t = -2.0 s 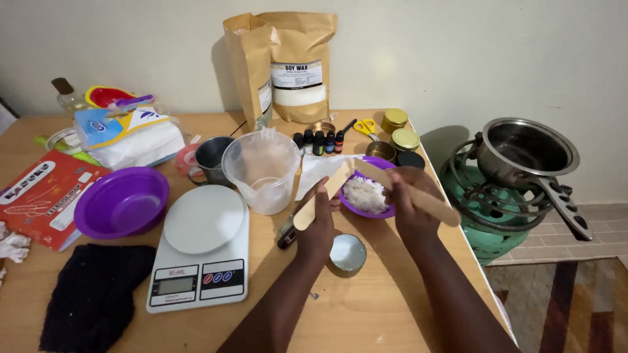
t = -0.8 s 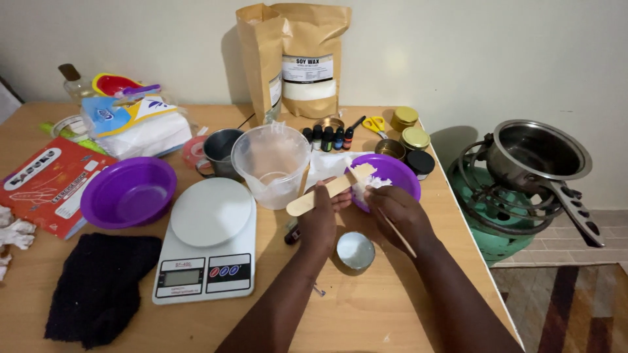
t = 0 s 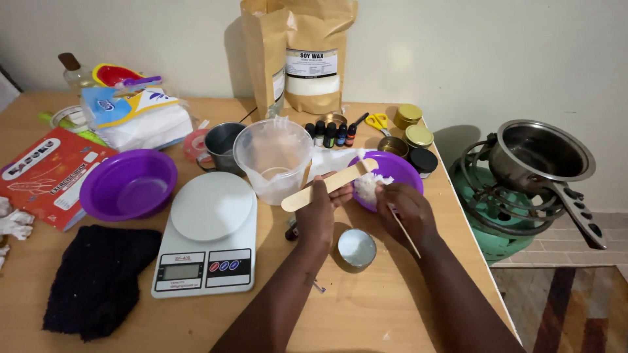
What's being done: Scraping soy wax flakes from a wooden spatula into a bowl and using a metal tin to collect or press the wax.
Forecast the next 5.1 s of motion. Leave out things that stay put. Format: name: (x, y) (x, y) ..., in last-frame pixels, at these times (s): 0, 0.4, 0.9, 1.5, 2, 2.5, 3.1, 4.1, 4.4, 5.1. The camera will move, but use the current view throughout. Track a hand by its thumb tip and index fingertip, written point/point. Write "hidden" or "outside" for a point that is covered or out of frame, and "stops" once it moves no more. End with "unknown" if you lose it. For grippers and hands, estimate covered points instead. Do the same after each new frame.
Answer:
wooden spatula: (330, 185) (332, 185) (334, 183) (352, 198) (338, 185) (335, 183) (345, 185) (327, 189) stops
wooden spatula: (391, 207) (386, 210) (406, 193) (420, 185) (421, 193) (378, 215) (399, 200) (382, 209) (376, 214) (389, 202)
left hand: (317, 179)/(333, 172) (319, 181)/(335, 174) (323, 177)/(341, 169) (358, 193)/(367, 179) (325, 181)/(339, 170) (320, 186)/(330, 182) (328, 190)/(339, 188) (291, 178)/(334, 186) (303, 181)/(336, 186) (307, 181)/(340, 189)
right hand: (377, 195)/(380, 196) (369, 198)/(372, 198) (398, 179)/(398, 182) (405, 174)/(408, 173) (414, 176)/(414, 176) (367, 208)/(370, 203) (396, 190)/(389, 192) (372, 195)/(377, 200) (362, 207)/(366, 205) (378, 189)/(383, 191)

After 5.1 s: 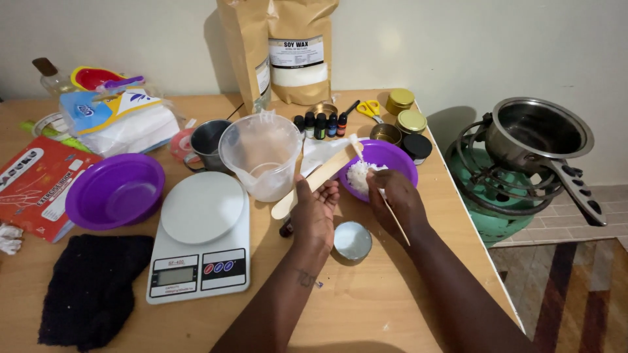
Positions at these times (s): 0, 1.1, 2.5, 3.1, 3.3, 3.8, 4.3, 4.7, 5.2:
wooden spatula: (317, 180) (305, 178) (376, 179) (380, 191) (376, 192) (375, 191) (379, 196) (385, 194) (374, 189)
wooden spatula: (381, 193) (424, 170) stops
left hand: (296, 176)/(331, 182) (284, 167)/(316, 181) (364, 273)/(356, 236) (358, 268)/(353, 236) (357, 265)/(352, 238) (357, 267)/(354, 233) stops
right hand: (369, 180)/(374, 181) (411, 164)/(416, 162) (362, 182)/(369, 173) (393, 166)/(370, 183) (383, 170)/(371, 191) (386, 160)/(376, 183) (394, 165)/(382, 186) (397, 171)/(383, 192) (379, 163)/(369, 187)

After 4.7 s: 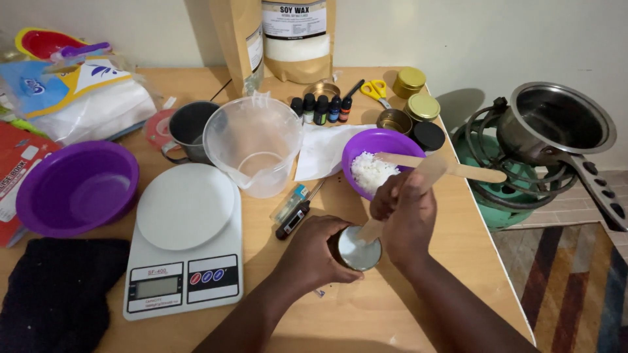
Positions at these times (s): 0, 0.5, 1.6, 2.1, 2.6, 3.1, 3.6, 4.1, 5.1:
wooden spatula: (400, 200) (386, 193) (394, 200) (367, 201) (407, 206) (395, 208) (371, 226) (392, 224) (389, 221)
left hand: (361, 277)/(362, 235) (360, 278)/(359, 235) (361, 279)/(363, 245) (355, 278)/(349, 248) (367, 279)/(349, 235) (357, 280)/(355, 231) (370, 266)/(338, 242) (366, 281)/(344, 238) (362, 303)/(353, 244)
right hand: (418, 175)/(398, 197) (394, 162)/(379, 188) (415, 174)/(393, 193) (376, 165)/(362, 190) (425, 179)/(402, 204) (406, 186)/(383, 208) (344, 210)/(362, 224) (392, 187)/(376, 230) (399, 183)/(387, 218)

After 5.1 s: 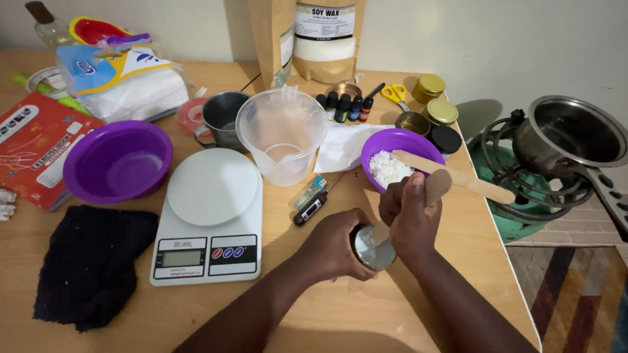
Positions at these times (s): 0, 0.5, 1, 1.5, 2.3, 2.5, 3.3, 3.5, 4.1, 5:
wooden spatula: (409, 209) (402, 212) (387, 225) (416, 213) (423, 212) (412, 213) (392, 223) (390, 224) (412, 218) (420, 212)
small round metal tin with wax: (373, 247) (373, 256) (373, 286) (371, 259) (374, 250) (374, 252) (372, 270) (370, 274) (373, 262) (372, 249)
left hand: (377, 287)/(371, 232) (368, 296)/(372, 245) (356, 314)/(377, 267) (375, 301)/(369, 226) (381, 279)/(383, 239) (383, 292)/(382, 242) (365, 299)/(382, 257) (360, 304)/(376, 261) (374, 309)/(378, 222) (383, 277)/(379, 231)
right hand: (421, 174)/(407, 207) (413, 181)/(401, 218) (386, 197)/(384, 233) (413, 179)/(414, 213) (419, 181)/(409, 220) (414, 181)/(396, 219) (383, 202)/(384, 230) (384, 202)/(385, 233) (408, 187)/(411, 220) (417, 180)/(405, 217)

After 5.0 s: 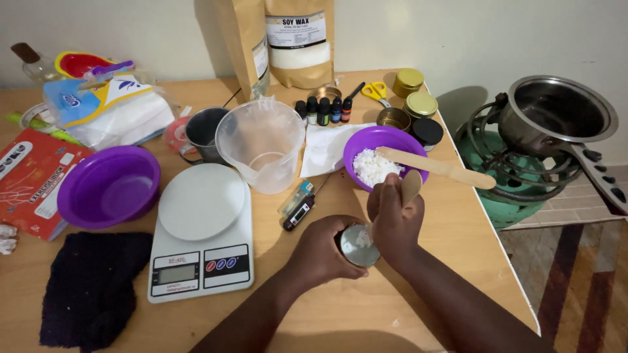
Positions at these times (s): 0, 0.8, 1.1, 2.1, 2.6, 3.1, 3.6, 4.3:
wooden spatula: (396, 206) (375, 218) (375, 222) (401, 212) (393, 212) (389, 210) (379, 222) (405, 213)
small round metal tin with wax: (358, 246) (361, 267) (360, 274) (356, 245) (358, 248) (360, 253) (361, 275) (358, 245)
left hand: (370, 272)/(364, 228) (355, 299)/(361, 264) (346, 302)/(359, 266) (368, 270)/(357, 230) (367, 278)/(359, 226) (369, 287)/(362, 238) (355, 306)/(362, 269) (358, 267)/(363, 219)
right hand: (391, 175)/(382, 212) (363, 198)/(372, 222) (368, 201)/(375, 233) (393, 183)/(394, 221) (388, 185)/(383, 216) (382, 184)/(382, 216) (373, 203)/(373, 232) (400, 181)/(398, 221)

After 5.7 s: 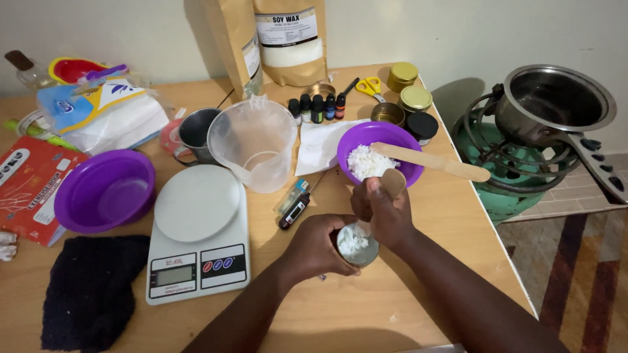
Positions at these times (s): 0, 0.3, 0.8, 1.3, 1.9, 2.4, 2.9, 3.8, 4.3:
wooden spatula: (380, 204) (369, 214) (384, 215) (390, 214) (392, 205) (387, 202) (381, 206) (379, 216) (398, 207)
small round metal tin with wax: (356, 245) (360, 263) (352, 251) (348, 232) (350, 231) (354, 238) (355, 250) (351, 259) (353, 242)
left hand: (364, 276)/(360, 233) (356, 289)/(352, 260) (353, 287)/(357, 208) (365, 252)/(343, 213) (366, 255)/(345, 215) (371, 268)/(356, 220) (360, 286)/(351, 244) (349, 286)/(366, 225) (367, 264)/(353, 222)
right hand: (375, 179)/(374, 207) (359, 194)/(362, 221) (371, 194)/(378, 222) (374, 186)/(382, 219) (382, 176)/(385, 211) (383, 174)/(374, 206) (374, 182)/(372, 214) (364, 199)/(376, 227) (388, 179)/(387, 218)

